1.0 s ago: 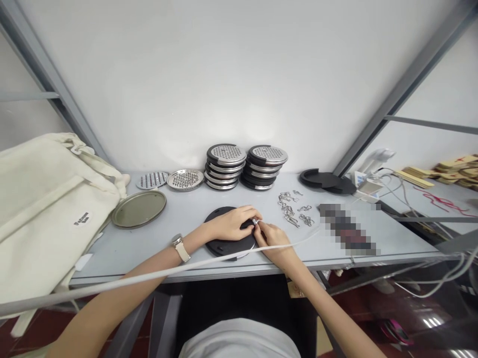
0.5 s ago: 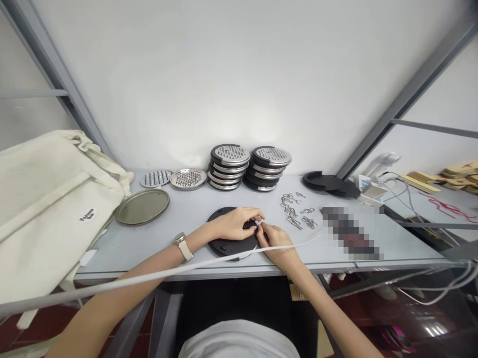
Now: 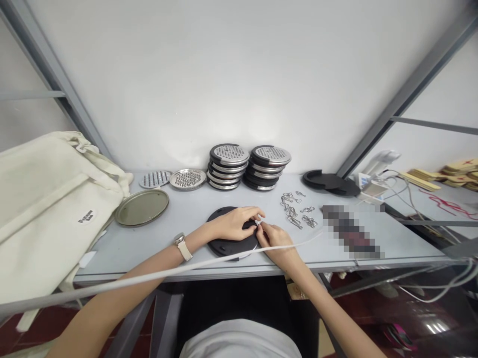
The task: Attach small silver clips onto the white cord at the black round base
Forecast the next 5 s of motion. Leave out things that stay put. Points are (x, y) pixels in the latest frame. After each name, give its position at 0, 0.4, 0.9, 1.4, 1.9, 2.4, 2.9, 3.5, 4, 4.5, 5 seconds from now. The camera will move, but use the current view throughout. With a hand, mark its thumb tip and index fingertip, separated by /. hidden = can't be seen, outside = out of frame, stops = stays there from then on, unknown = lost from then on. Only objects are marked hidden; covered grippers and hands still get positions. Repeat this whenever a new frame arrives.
left hand: (254, 227)/(267, 219) (253, 225)/(267, 220) (254, 223)/(258, 216) (256, 229)/(263, 214) (255, 228)/(266, 216) (256, 227)/(267, 218) (256, 228)/(266, 218) (257, 228)/(265, 220) stops

